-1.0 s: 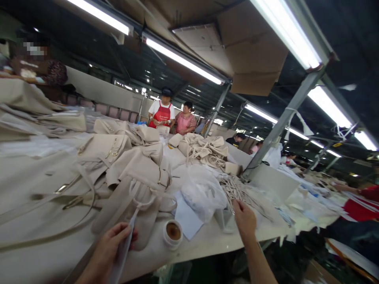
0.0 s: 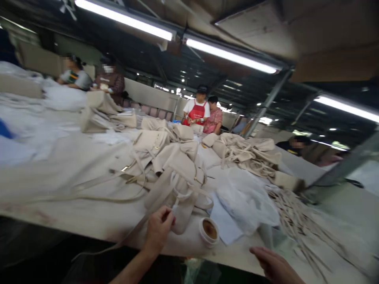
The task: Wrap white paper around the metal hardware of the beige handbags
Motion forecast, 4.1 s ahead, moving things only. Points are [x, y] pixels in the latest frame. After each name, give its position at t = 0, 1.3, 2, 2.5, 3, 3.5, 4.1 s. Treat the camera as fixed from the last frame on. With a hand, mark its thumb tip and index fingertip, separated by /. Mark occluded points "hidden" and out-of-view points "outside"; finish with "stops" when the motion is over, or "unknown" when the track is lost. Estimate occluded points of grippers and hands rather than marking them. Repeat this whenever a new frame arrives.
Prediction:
beige handbag: [171, 199] [167, 196] [163, 198] [165, 197] [168, 166] [174, 167] [143, 184]
long white paper strip: [175, 205] [159, 238] [157, 238] [163, 231] [157, 149] hidden hidden
left hand: [172, 213]/[172, 220] [169, 212]/[162, 217] [168, 219]/[165, 219] [164, 240]/[161, 231] [104, 224]/[113, 220] [128, 205]/[134, 203] [124, 200]/[136, 203]

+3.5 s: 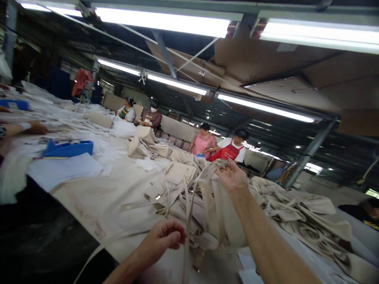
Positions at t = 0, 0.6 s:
beige handbag: [216, 209] [194, 219]
right hand: [229, 161]/[228, 158] [214, 171]/[215, 168]

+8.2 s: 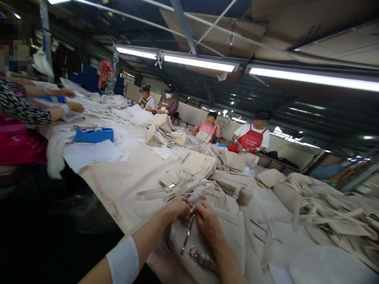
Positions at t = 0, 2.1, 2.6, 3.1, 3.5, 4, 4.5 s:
beige handbag: [210, 235] hidden hidden [221, 247] [215, 247] stops
right hand: [197, 212]/[193, 216] outside unknown

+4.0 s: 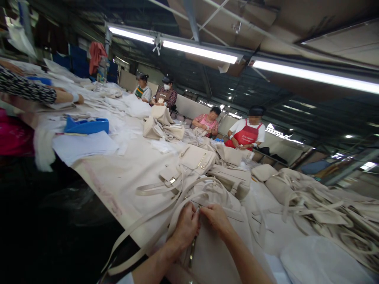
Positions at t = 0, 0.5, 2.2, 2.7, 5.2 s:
beige handbag: [216, 241] [215, 241] [219, 242] [218, 240] [227, 150]
left hand: [198, 212]/[200, 214] [201, 208]/[199, 211] [202, 208]/[199, 210] [201, 207]/[194, 204] unknown
right hand: [201, 211]/[204, 217] [202, 214]/[207, 217] [199, 211]/[202, 218] [203, 209]/[212, 220] [217, 185]/[216, 185]

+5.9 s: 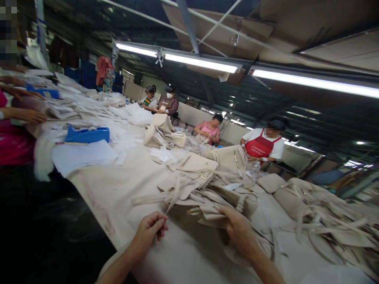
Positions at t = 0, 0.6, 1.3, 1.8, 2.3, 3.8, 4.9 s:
beige handbag: [204, 221] [236, 245] [231, 258] outside outside outside [277, 273]
left hand: [168, 219]/[167, 222] [163, 229]/[162, 230] [194, 242]/[211, 256] outside outside outside outside
right hand: [227, 224]/[214, 215] [275, 256]/[269, 243] [259, 270]/[257, 258] outside outside outside unknown

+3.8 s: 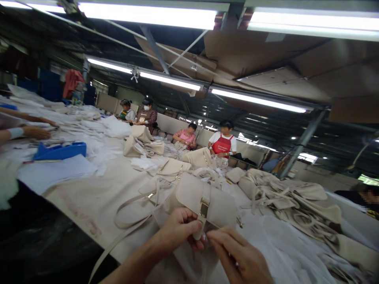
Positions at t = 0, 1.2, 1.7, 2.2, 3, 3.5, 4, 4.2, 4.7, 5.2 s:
left hand: [208, 226]/[206, 233] [206, 231]/[211, 230] [205, 235]/[212, 239] [204, 232]/[208, 230] [188, 231]/[185, 235] [188, 223]/[188, 226] [193, 220]/[189, 222] [193, 216]/[188, 221] [189, 227]/[187, 230] [191, 218]/[189, 223]

